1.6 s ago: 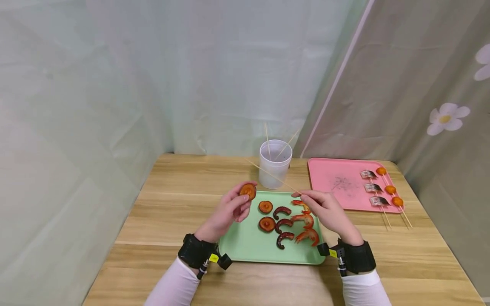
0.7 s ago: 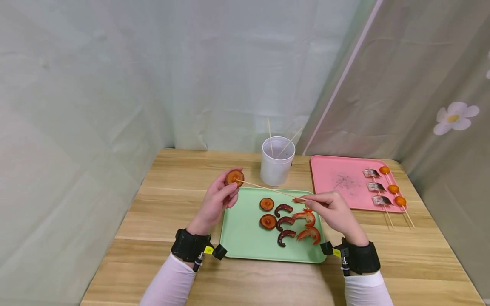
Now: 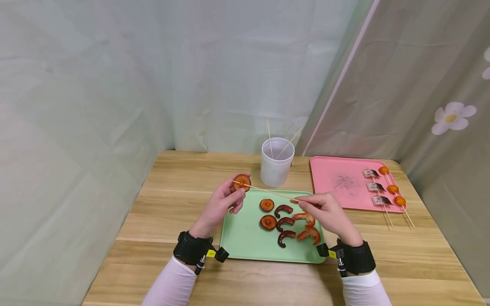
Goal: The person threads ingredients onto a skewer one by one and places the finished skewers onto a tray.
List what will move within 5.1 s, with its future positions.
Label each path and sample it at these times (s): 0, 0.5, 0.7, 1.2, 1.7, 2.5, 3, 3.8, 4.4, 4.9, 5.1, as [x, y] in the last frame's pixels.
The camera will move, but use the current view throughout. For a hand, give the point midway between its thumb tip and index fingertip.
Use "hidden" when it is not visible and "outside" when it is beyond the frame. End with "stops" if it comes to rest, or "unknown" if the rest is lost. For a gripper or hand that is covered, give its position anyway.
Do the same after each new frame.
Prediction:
bamboo skewer: [267, 191] [258, 197] [247, 196] [246, 196] [246, 197] [272, 176] stops
round brown mushroom: [242, 183] [246, 191] [258, 198] [259, 201] [263, 203] [285, 187] [289, 186] stops
left hand: [240, 184] [247, 199] [259, 206] [259, 209] [262, 213] [257, 215] [262, 220] [264, 221] [262, 225] [259, 223] [257, 218]
right hand: [288, 203] [273, 210] [265, 212] [263, 217] [264, 215] [281, 200] [285, 199] stops

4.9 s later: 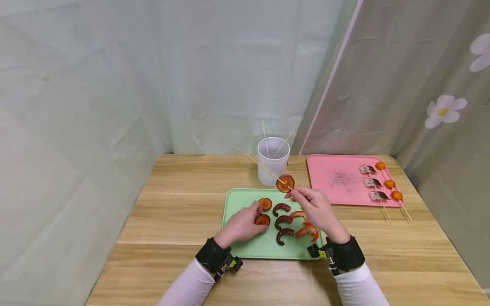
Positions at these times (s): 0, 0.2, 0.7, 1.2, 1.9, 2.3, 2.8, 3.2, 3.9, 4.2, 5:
bamboo skewer: [268, 171] [267, 171] [275, 174] [267, 180] [263, 188] [263, 191] [259, 189] [254, 193] [253, 191] [260, 189] [269, 179]
round brown mushroom: [285, 184] [285, 184] [286, 183] [289, 190] [284, 196] [282, 197] [279, 196] [270, 199] [272, 198] [276, 194] [288, 187]
round brown mushroom: [262, 221] [260, 216] [245, 185] [227, 175] [224, 175] [228, 178] [230, 179] [253, 192] [251, 190] [256, 187] [268, 179]
left hand: [257, 221] [255, 217] [240, 182] [220, 171] [218, 173] [225, 174] [228, 177] [250, 191] [250, 188] [247, 187] [255, 194]
right hand: [282, 195] [281, 196] [283, 196] [290, 202] [288, 206] [283, 207] [282, 208] [272, 209] [273, 208] [277, 205] [288, 199]

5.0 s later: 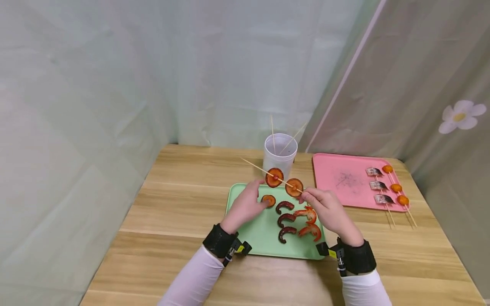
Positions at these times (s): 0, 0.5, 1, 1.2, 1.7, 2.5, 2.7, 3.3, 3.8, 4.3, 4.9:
round brown mushroom: [268, 201] [270, 201] [269, 201] [268, 201] [264, 200] [254, 177] [249, 170] [237, 162] [240, 165] [253, 170] [254, 171]
left hand: [260, 191] [264, 195] [264, 199] [264, 202] [259, 203] [251, 175] [248, 168] [236, 160] [240, 163] [252, 168] [252, 167]

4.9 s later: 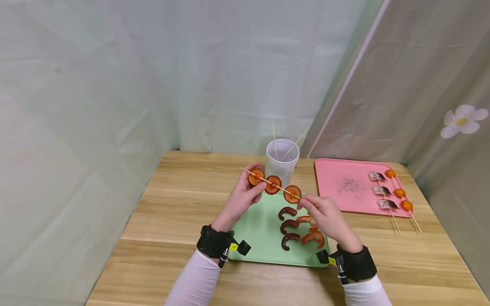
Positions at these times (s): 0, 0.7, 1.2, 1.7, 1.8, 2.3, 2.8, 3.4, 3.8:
bamboo skewer: [275, 185] [320, 166] [368, 177] [369, 188] [370, 189] stops
round brown mushroom: [292, 194] [332, 180] [371, 189] [371, 197] [371, 197] [371, 200] [370, 200] [371, 200] hidden
round brown mushroom: [273, 184] [316, 163] [365, 173] [366, 184] stops
round brown mushroom: [256, 177] [304, 151] [360, 161] [363, 174] stops
left hand: [254, 173] [239, 171] [240, 179] stops
right hand: [292, 205] [329, 193] [365, 199] [365, 206] [365, 206] [367, 207] stops

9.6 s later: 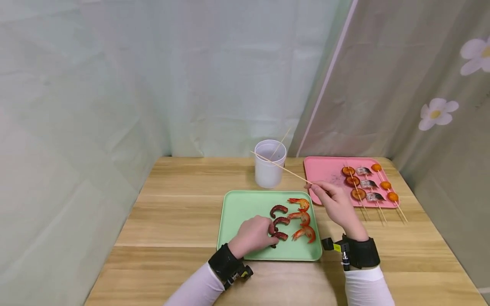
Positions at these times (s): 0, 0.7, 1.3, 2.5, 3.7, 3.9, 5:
bamboo skewer: [283, 168] [281, 170] [284, 167] [272, 186] [247, 191] [247, 191] [245, 197]
dark red octopus tentacle: [279, 235] [269, 234] [254, 194] [236, 176] [267, 197] stops
left hand: [266, 240] [258, 238] [251, 198] [236, 182] [267, 209] stops
right hand: [303, 187] [300, 188] [298, 188] [293, 198] [267, 206] stops

